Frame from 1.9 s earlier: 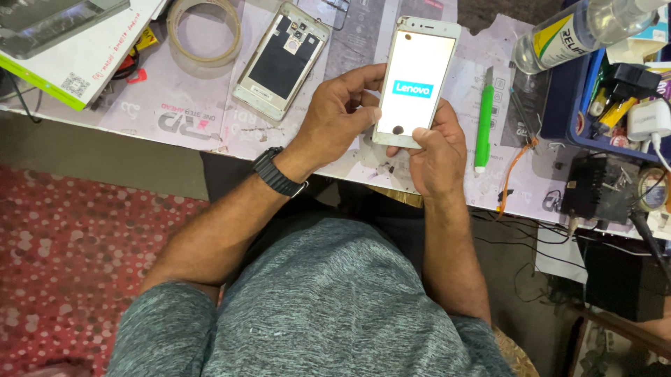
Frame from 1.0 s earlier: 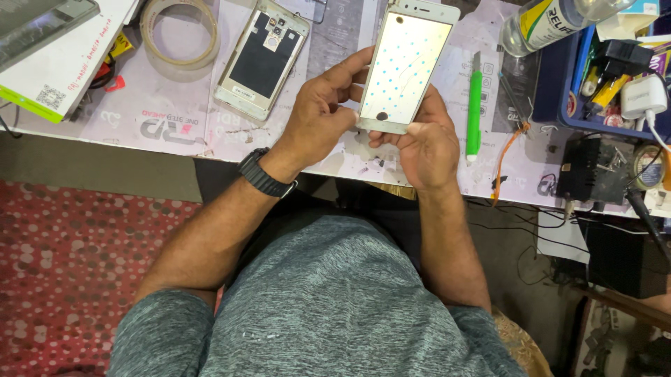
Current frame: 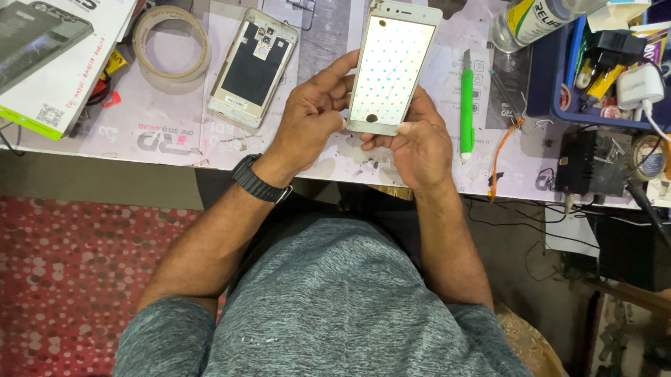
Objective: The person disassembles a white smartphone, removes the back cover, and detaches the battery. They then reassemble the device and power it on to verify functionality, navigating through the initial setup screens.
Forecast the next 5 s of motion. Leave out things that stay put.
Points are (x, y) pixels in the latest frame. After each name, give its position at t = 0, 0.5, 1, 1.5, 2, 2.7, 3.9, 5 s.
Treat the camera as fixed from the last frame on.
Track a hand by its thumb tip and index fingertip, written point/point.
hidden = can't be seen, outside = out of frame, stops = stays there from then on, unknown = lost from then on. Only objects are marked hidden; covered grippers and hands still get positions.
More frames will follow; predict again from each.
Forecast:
left hand: (341, 123)/(360, 49) (345, 118)/(358, 50) (352, 123)/(369, 53) (354, 125)/(369, 53) (346, 125)/(366, 54) stops

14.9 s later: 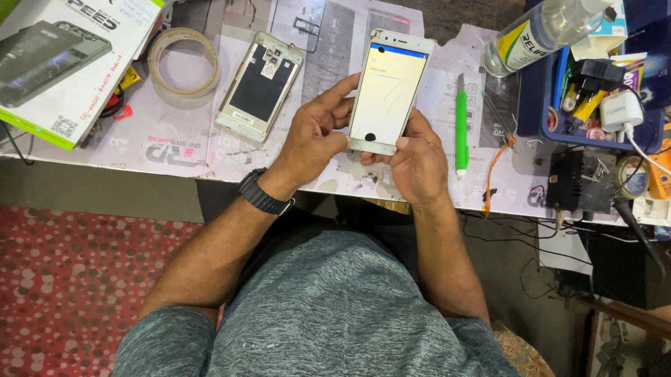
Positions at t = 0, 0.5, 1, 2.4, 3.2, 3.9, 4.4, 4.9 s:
phone back cover with black inner pad: (260, 87) (260, 87) (260, 87) (260, 87) (261, 88) (288, 108) (298, 101) (303, 102)
left hand: (343, 143)/(360, 73) (344, 142)/(360, 73) (342, 144)/(361, 74) (278, 112)/(245, 63) (277, 114)/(230, 66) (268, 101)/(268, 94) (273, 102)/(273, 95) (267, 108)/(267, 71)
right hand: (402, 140)/(386, 103) (401, 140)/(385, 104) (402, 141)/(385, 106) (388, 138)/(384, 110) stops

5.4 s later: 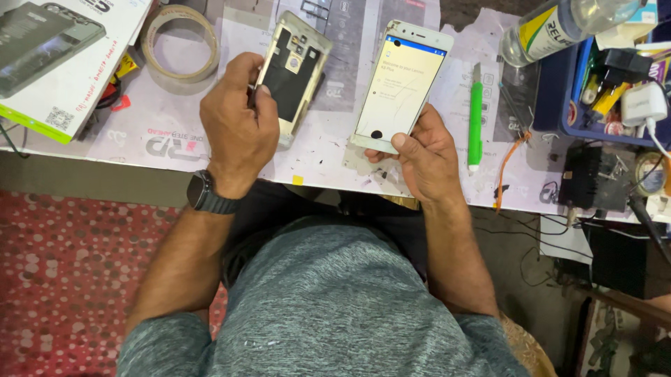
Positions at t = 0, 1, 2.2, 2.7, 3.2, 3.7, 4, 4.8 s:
white Lenovo smartphone: (399, 88) (382, 94) (390, 104) (393, 103) (397, 107) stops
left hand: (261, 84)/(260, 53) (350, 123)/(366, 81) (363, 141)/(387, 107) (364, 145)/(385, 95) (366, 149)/(390, 104) (367, 149)/(391, 103) (366, 150)/(390, 105) (364, 156)/(389, 108)
right hand: (398, 136)/(395, 105) (373, 142)/(386, 100) (401, 138)/(403, 92) (404, 135)/(405, 92) stops

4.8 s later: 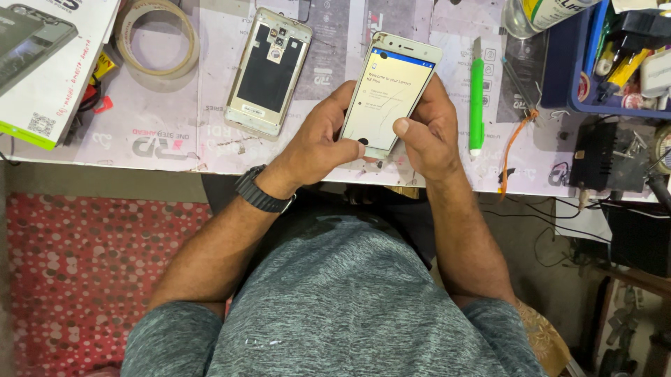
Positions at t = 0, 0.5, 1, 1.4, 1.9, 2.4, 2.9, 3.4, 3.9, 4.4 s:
left hand: (358, 148)/(383, 93) (358, 148)/(382, 96) (360, 153)/(385, 93) (362, 156)/(385, 93) (359, 152)/(385, 93) (358, 153)/(384, 95) (356, 142)/(383, 89) (317, 106)/(382, 88) (327, 115)/(384, 98) (324, 113)/(384, 95)
right hand: (402, 123)/(396, 72) (401, 123)/(396, 74) (399, 112)/(396, 79) (395, 99)/(393, 80) (429, 101)/(398, 77) (428, 98)/(396, 77) (427, 99)/(397, 77) (401, 125)/(389, 74) (429, 92)/(397, 71) (427, 92)/(394, 76)

